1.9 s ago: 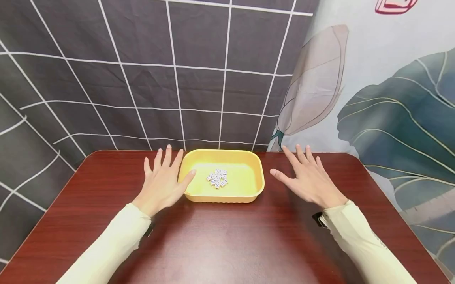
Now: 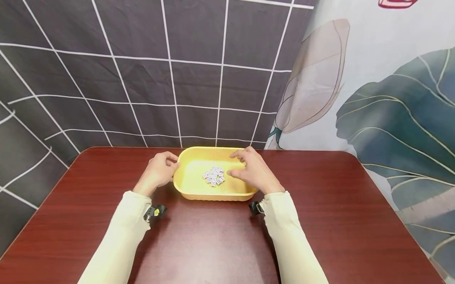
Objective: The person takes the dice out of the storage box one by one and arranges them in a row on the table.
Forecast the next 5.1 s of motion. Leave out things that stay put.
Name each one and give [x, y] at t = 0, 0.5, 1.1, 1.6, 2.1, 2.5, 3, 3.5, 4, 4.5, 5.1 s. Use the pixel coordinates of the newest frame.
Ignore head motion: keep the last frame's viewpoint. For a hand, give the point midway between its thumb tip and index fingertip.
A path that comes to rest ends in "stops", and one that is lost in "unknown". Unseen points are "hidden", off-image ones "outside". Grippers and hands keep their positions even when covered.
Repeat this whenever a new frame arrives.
small white die: hidden hidden hidden hidden hidden [224, 181] [227, 175] [233, 168] [245, 163] [257, 161] [268, 166]
right hand: [232, 166] [230, 174] [227, 183] [226, 184] [226, 184] [227, 184] [230, 178] [237, 171] [248, 166] [260, 164] [271, 168]

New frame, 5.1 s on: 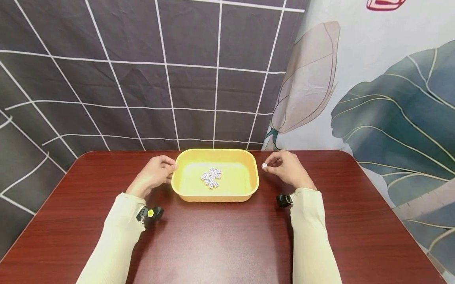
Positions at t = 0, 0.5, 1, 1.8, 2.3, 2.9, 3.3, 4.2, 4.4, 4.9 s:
right hand: [268, 168] [272, 173] [271, 175] [270, 165] [262, 161] [246, 163] [235, 166] [224, 175] [223, 177] [226, 179]

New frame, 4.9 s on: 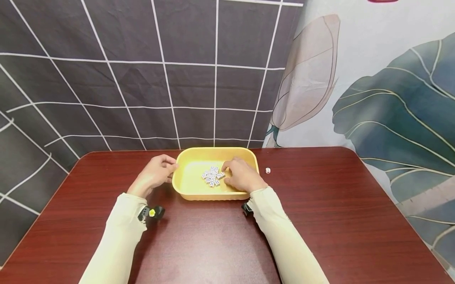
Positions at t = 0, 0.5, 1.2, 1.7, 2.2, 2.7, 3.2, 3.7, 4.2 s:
small white die: [223, 174] [224, 175] [228, 169] [239, 163] [250, 158] [261, 157] [273, 160] [275, 167] [273, 170]
right hand: [227, 177] [228, 178] [232, 172] [243, 167] [255, 161] [266, 161] [278, 163] [281, 169] [279, 172]

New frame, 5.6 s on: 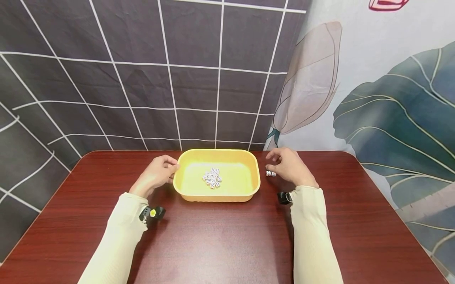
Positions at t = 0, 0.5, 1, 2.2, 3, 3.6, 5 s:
small white die: hidden hidden hidden hidden hidden [220, 180] [231, 170]
right hand: [270, 164] [258, 163] [246, 165] [226, 176] [225, 183] [225, 184] [235, 173]

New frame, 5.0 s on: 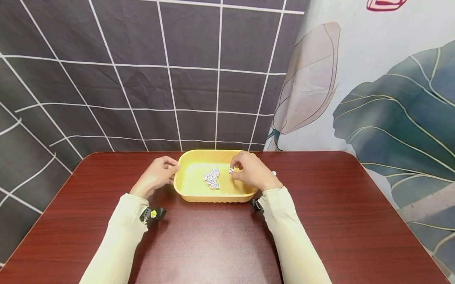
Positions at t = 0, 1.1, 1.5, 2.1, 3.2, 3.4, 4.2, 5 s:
small white die: [231, 170] [247, 163] [252, 162] [258, 162] [271, 163] [274, 164] [280, 171] [278, 173]
right hand: [235, 174] [252, 166] [256, 165] [261, 165] [277, 165] [279, 167] [285, 173] [283, 175]

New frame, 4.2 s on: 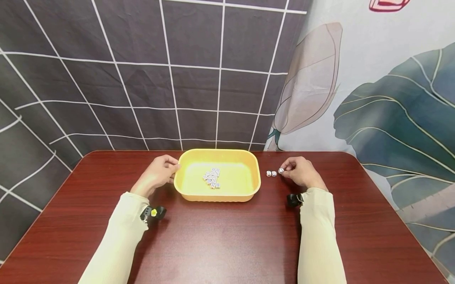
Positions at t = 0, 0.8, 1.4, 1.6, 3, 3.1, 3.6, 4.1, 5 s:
right hand: [285, 172] [284, 175] [282, 169] [278, 166] [251, 163] [249, 164] [240, 167] [234, 169] [230, 172]

